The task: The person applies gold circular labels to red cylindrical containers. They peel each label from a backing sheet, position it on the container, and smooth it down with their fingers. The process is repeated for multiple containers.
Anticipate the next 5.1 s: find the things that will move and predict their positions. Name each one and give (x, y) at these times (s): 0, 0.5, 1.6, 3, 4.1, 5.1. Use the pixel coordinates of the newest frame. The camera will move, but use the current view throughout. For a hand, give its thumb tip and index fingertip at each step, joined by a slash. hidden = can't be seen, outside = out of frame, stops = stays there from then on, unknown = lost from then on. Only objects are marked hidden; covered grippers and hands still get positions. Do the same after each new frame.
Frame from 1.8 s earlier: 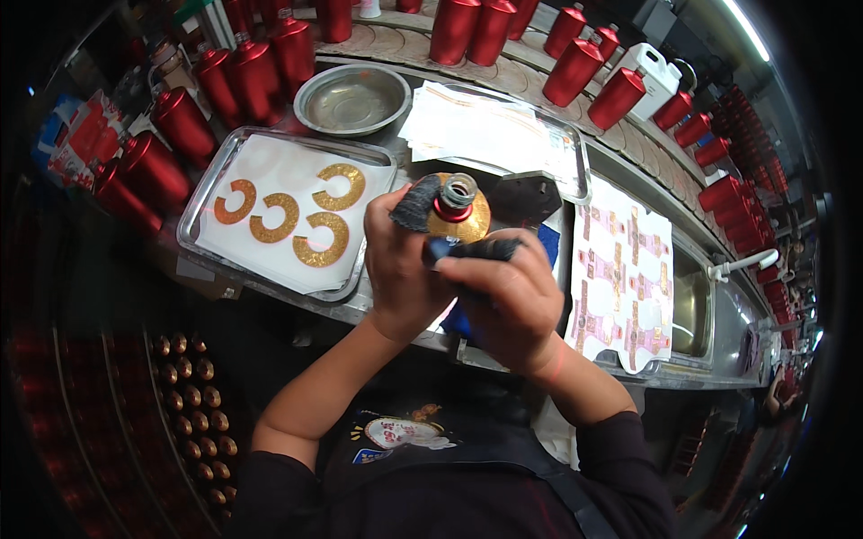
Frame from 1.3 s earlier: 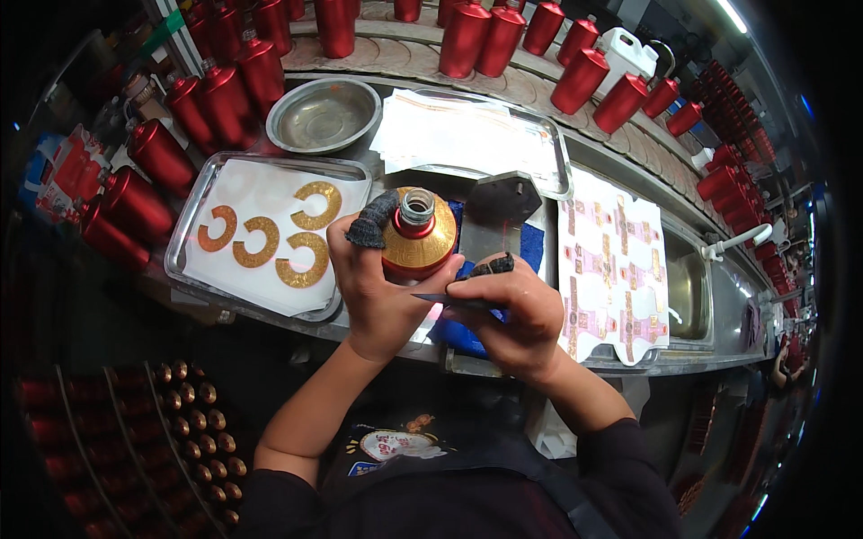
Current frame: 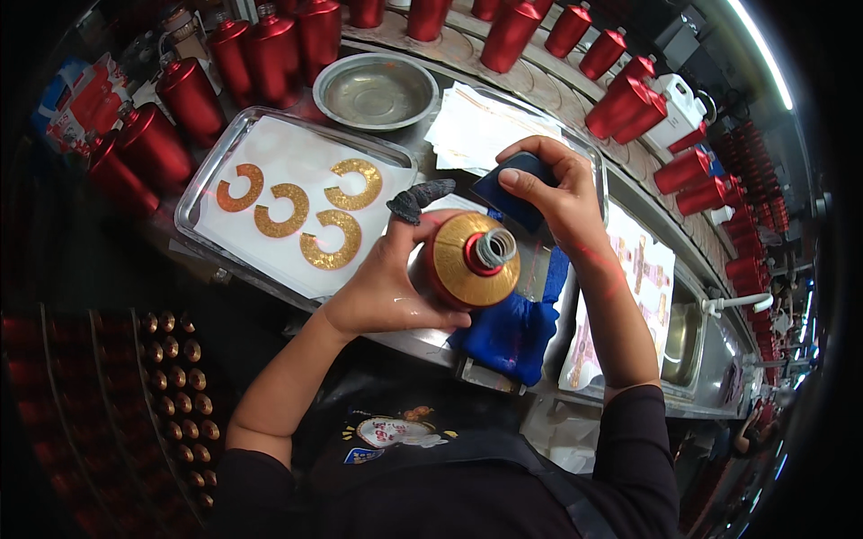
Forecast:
red bottle with gold shoulder: (465, 264) (471, 260) (402, 201) (498, 302) (530, 309) (529, 295)
dark blue scraper card: (514, 190) (507, 177) hidden hidden hidden (532, 374)
left hand: (467, 321)/(446, 207) (466, 321)/(461, 200) (400, 238)/(400, 194) (509, 252)/(490, 219) (571, 300)/(516, 249) (547, 336)/(512, 260)
right hand: (496, 186)/(495, 170) (480, 168)/(478, 154) (454, 329)/(474, 333) (477, 385)/(550, 333) (508, 381)/(557, 328) (507, 382)/(545, 326)

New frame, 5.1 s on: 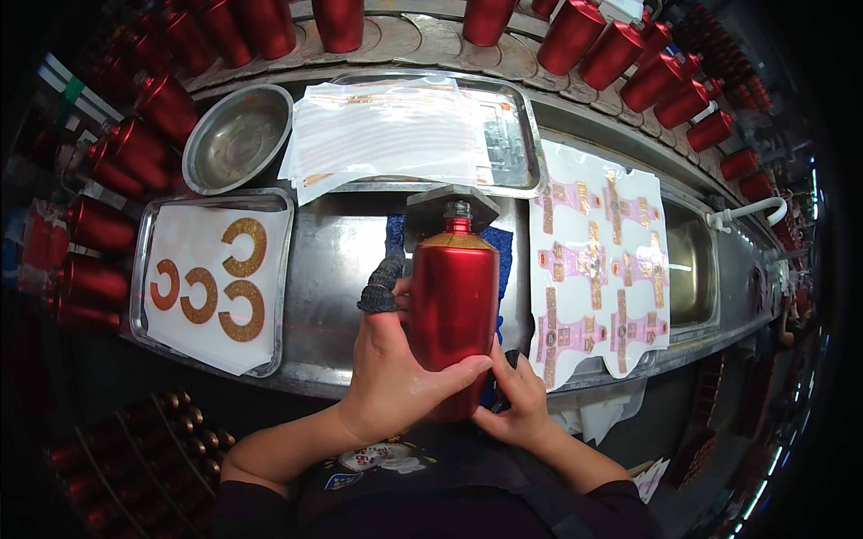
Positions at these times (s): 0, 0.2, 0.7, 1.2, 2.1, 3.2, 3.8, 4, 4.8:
red bottle with gold shoulder: (454, 310) (453, 310) (457, 299) (465, 291) (456, 322) stops
dark blue scraper card: (491, 391) (489, 390) (487, 391) (489, 391) (540, 342) (399, 114) (405, 105) (407, 108) (434, 102)
thin gold label strip: hidden hidden hidden hidden hidden (375, 95) (352, 99) (349, 103) (362, 92)
left hand: (480, 361)/(414, 281) (479, 354)/(416, 280) (484, 350)/(434, 272) (482, 350)/(431, 276) (317, 96)/(298, 86) (336, 107)/(285, 88) (339, 111)/(282, 93) (312, 100)/(279, 88) (341, 81)/(324, 83)
right hand: (469, 401)/(491, 335) (468, 401)/(487, 333) (467, 395)/(476, 353) (465, 398)/(480, 351) (523, 345)/(536, 298) (366, 106)/(373, 91) (358, 93)/(366, 90) (361, 99)/(369, 96) (380, 88)/(370, 85)

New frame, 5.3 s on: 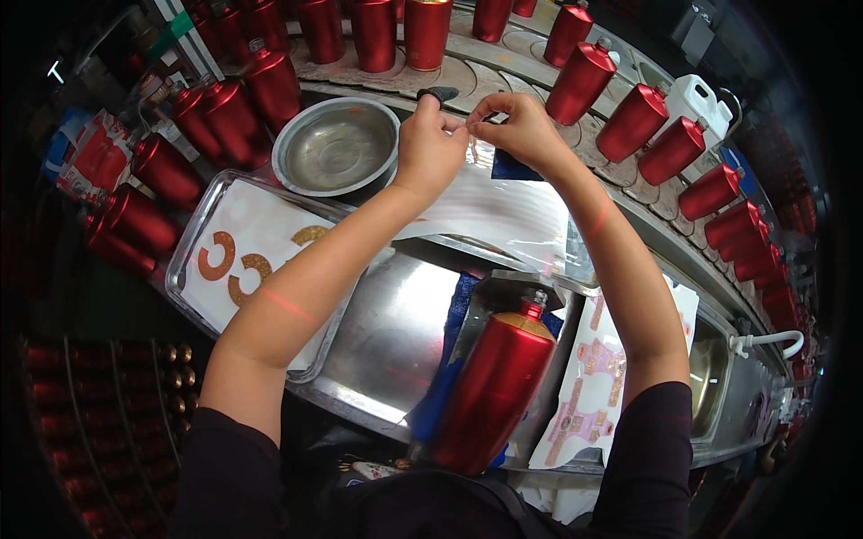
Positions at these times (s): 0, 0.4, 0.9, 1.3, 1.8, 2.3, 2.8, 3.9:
red bottle with gold shoulder: (495, 388) (495, 388) (495, 388) (495, 388) (495, 388) (495, 388) (495, 388) (508, 360)
dark blue scraper card: (514, 166) (509, 171) (513, 173) (518, 169) (631, 161) (719, 284) (609, 509) (517, 510)
thin gold label strip: (475, 146) (475, 148) (476, 147) (484, 144) (585, 145) (705, 201) (620, 440) (484, 452)
left hand: (464, 128)/(446, 118) (461, 130)/(442, 121) (463, 128)/(436, 121) (440, 134)/(421, 124) (414, 137)/(397, 115) (722, 215)/(714, 157) (616, 435)/(636, 363) (449, 431)/(456, 372)
right hand: (475, 129)/(477, 123) (471, 128)/(478, 126) (475, 129)/(477, 126) (488, 118)/(488, 114) (626, 91)/(623, 85) (727, 194)/(723, 174) (616, 454)/(602, 445) (513, 465)/(515, 467)

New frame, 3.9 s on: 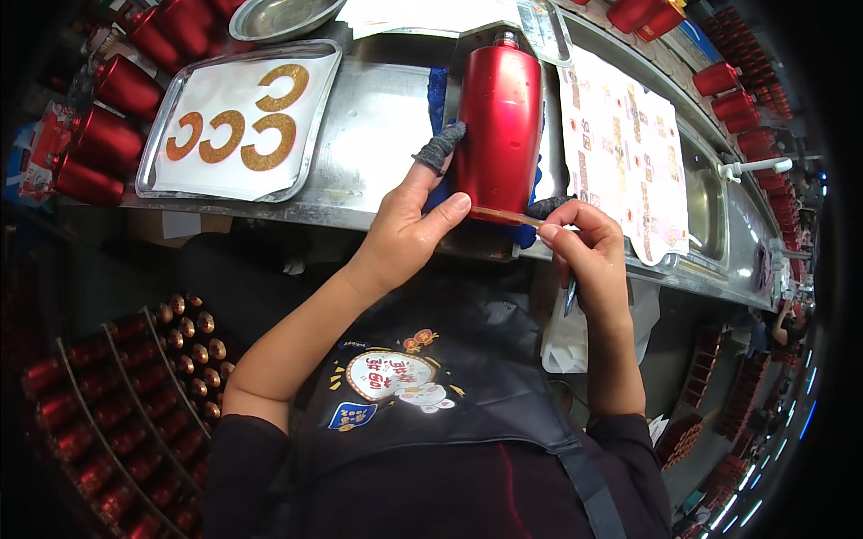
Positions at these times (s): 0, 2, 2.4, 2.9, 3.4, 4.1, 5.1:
left hand: (460, 194)/(449, 131) (477, 209)/(451, 140) (479, 211)/(453, 140) (466, 198)/(451, 138) (479, 206)/(455, 139) (448, 248)/(439, 227) (446, 245)/(455, 225)
right hand: (545, 226)/(547, 233) (562, 233)/(562, 242) (561, 233)/(561, 242) (565, 237)/(565, 248) (567, 235)/(567, 246) (553, 231)/(553, 239) (548, 228)/(548, 236)

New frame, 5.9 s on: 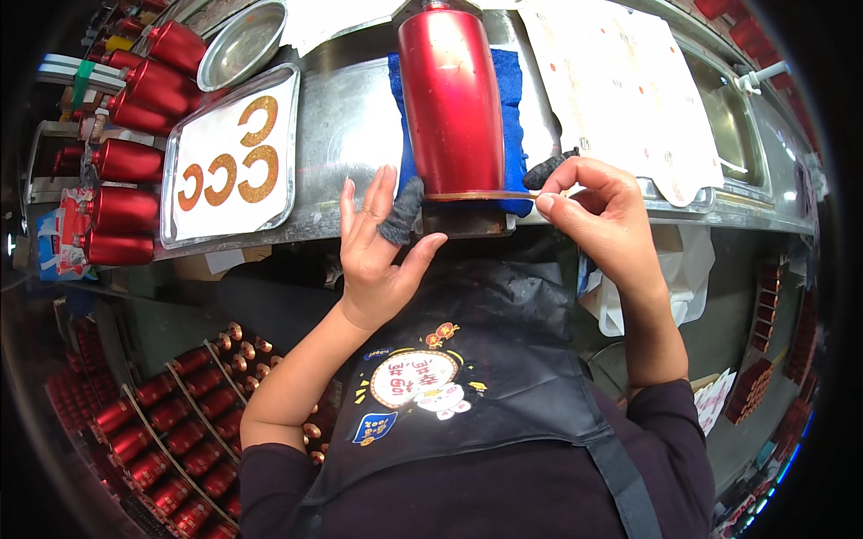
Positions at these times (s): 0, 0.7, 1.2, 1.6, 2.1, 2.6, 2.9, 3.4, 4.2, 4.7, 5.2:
dark blue scraper card: (584, 274) (580, 254) (578, 256) (590, 280) (594, 261) (587, 252) (578, 257) (595, 263) (575, 257) (596, 264) (583, 248)
thin gold label strip: (483, 195) (500, 189) (488, 190) (486, 190) (492, 186) (502, 186) (492, 189) (492, 192) (479, 193) (488, 191) (511, 186)
left hand: (438, 237)/(421, 194) (446, 228)/(454, 203) (432, 217)/(427, 175) (435, 239)/(429, 210) (440, 234)/(429, 218) (446, 224)/(472, 191) (479, 193)/(459, 130) (444, 238)/(434, 202) (456, 209)/(432, 154) (441, 239)/(431, 204) (468, 220)/(479, 192)
right hand: (540, 201)/(546, 203) (540, 185)/(548, 192) (535, 191)/(544, 196) (548, 197)/(553, 202) (557, 189)/(562, 195) (550, 188)/(554, 192) (536, 192)/(541, 195) (555, 193)/(562, 198) (529, 195)/(538, 200) (553, 185)/(561, 192) (543, 181)/(548, 187)

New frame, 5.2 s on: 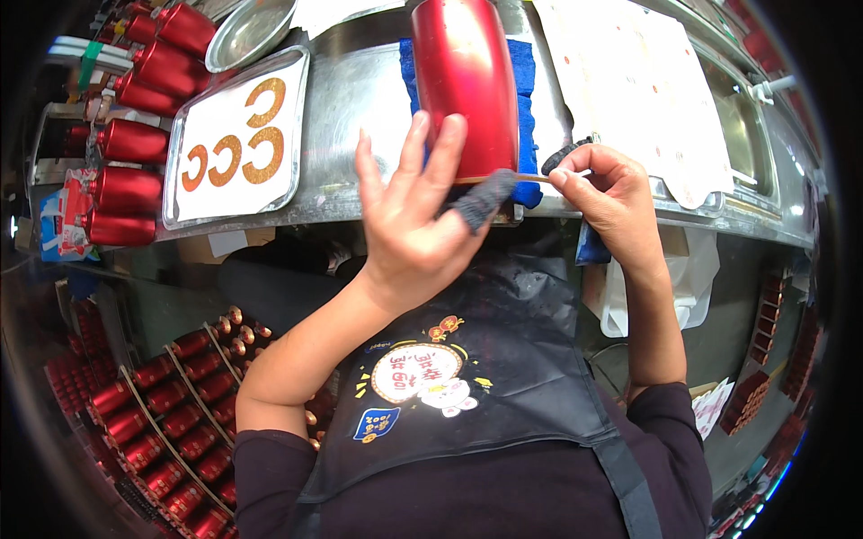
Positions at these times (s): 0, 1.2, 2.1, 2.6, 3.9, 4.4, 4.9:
dark blue scraper card: (591, 244) (594, 252) (575, 265) (570, 250) (538, 253) (513, 267) (498, 256)
thin gold label strip: (520, 177) (494, 180) (479, 185) (473, 183) stops
left hand: (475, 209)/(488, 180) (450, 221)/(446, 183) (446, 226)/(428, 179) (473, 205)/(494, 177) (455, 209)/(476, 176) (460, 207)/(430, 152) (449, 220)/(434, 181)
right hand: (553, 173)/(558, 179) (552, 182)/(558, 187) (531, 195)/(542, 202) (526, 182)/(533, 188) (510, 175)/(526, 165) (496, 197)/(516, 155) (496, 178)/(512, 146)

